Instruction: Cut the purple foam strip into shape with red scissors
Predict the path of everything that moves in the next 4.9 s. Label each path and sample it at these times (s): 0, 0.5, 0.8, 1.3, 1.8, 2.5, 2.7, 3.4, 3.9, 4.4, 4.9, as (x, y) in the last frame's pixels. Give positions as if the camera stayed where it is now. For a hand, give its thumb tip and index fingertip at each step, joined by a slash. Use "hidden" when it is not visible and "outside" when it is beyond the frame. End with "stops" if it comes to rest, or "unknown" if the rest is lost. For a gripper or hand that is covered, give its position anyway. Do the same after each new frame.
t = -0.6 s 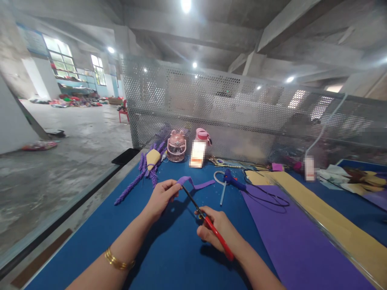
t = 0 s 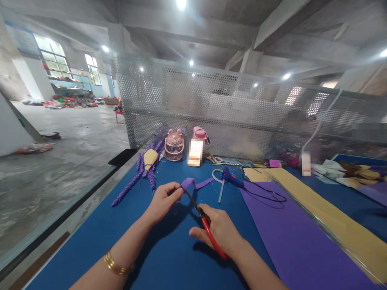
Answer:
right hand: (189, 231)/(198, 218) (188, 228)/(201, 218) (193, 221)/(201, 218) (194, 220)/(203, 218) (195, 219)/(202, 218) (186, 233)/(200, 219) (186, 233)/(200, 219) (194, 220)/(201, 219) (199, 217)/(206, 228) (191, 232)/(200, 226) (194, 218)/(200, 226)

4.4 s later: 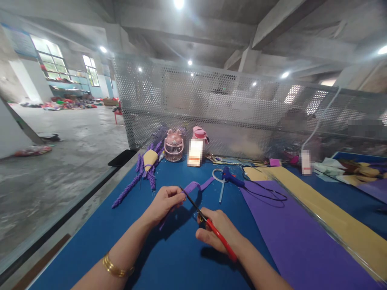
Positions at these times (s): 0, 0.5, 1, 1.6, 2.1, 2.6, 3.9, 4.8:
left hand: (188, 195)/(182, 203) (187, 194)/(182, 202) (185, 197)/(178, 203) (185, 198)/(178, 204) (184, 199)/(178, 205) (183, 200)/(178, 205) (180, 188)/(178, 196) (184, 191)/(178, 201)
right hand: (192, 233)/(201, 227) (195, 219)/(201, 226) (194, 222)/(200, 224) (201, 216)/(202, 233) (206, 216)/(198, 234) (205, 216)/(198, 233) (199, 225)/(195, 224) (189, 233)/(201, 223)

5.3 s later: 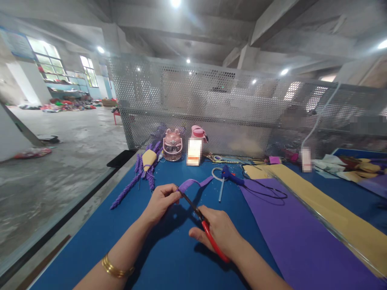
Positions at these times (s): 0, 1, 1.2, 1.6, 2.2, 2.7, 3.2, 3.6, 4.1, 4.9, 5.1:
right hand: (188, 231)/(199, 223) (192, 222)/(201, 220) (187, 232)/(200, 220) (187, 232)/(197, 223) (190, 231)/(197, 221) (189, 226)/(200, 224) (191, 219)/(200, 226) (192, 219)/(201, 228) (193, 219)/(204, 231) (195, 228)/(195, 228) (193, 233)/(193, 225)

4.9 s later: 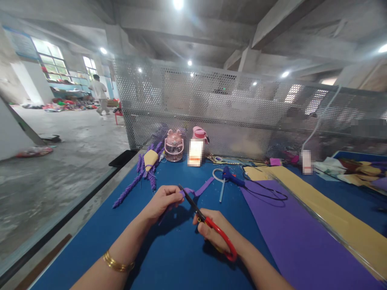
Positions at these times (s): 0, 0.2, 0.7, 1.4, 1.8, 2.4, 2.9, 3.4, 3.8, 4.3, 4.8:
purple foam strip: (188, 191) (187, 187) (185, 183) (186, 185) (187, 186) (187, 186) (187, 186) (186, 185) (188, 189) stops
right hand: (197, 227)/(197, 228) (195, 233)/(195, 225) (190, 234)/(201, 224) (190, 228)/(201, 222) (189, 231)/(201, 222) (191, 226)/(202, 222) (194, 222)/(202, 222) (190, 226)/(202, 221) (187, 234)/(200, 220) (193, 224)/(201, 222) (196, 220)/(204, 229)

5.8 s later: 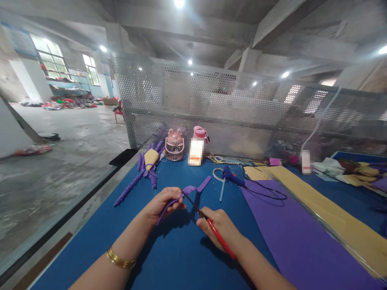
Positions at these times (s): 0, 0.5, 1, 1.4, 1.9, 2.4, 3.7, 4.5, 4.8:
purple foam strip: (188, 189) (189, 189) (189, 189) (189, 188) (184, 179) (187, 183) (187, 188) stops
left hand: (183, 194)/(181, 202) (187, 194)/(182, 202) (186, 192)/(181, 200) (187, 190)/(183, 198) (182, 184)/(179, 193) (185, 189)/(181, 197) (184, 194)/(181, 202) stops
right hand: (195, 219)/(203, 226) (197, 217)/(205, 227) (194, 229)/(202, 224) (196, 231)/(197, 221) (192, 236)/(199, 222) (191, 229)/(203, 222) (193, 230)/(196, 223) (197, 217)/(206, 229) (198, 216)/(207, 230)

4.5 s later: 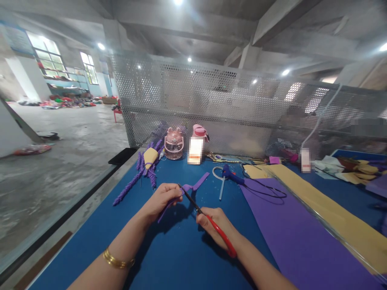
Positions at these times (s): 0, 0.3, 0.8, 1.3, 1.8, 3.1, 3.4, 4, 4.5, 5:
purple foam strip: (186, 188) (186, 188) (186, 187) (186, 187) (187, 186) (184, 182) (185, 183) (186, 182) (188, 181) (186, 178)
right hand: (197, 216)/(205, 228) (198, 215)/(206, 229) (196, 216)/(204, 227) (194, 219)/(201, 227) (199, 224)/(197, 224) (190, 233)/(203, 222) (189, 233)/(203, 221) (194, 219)/(204, 217) (188, 231)/(200, 216) (191, 223)/(196, 214)

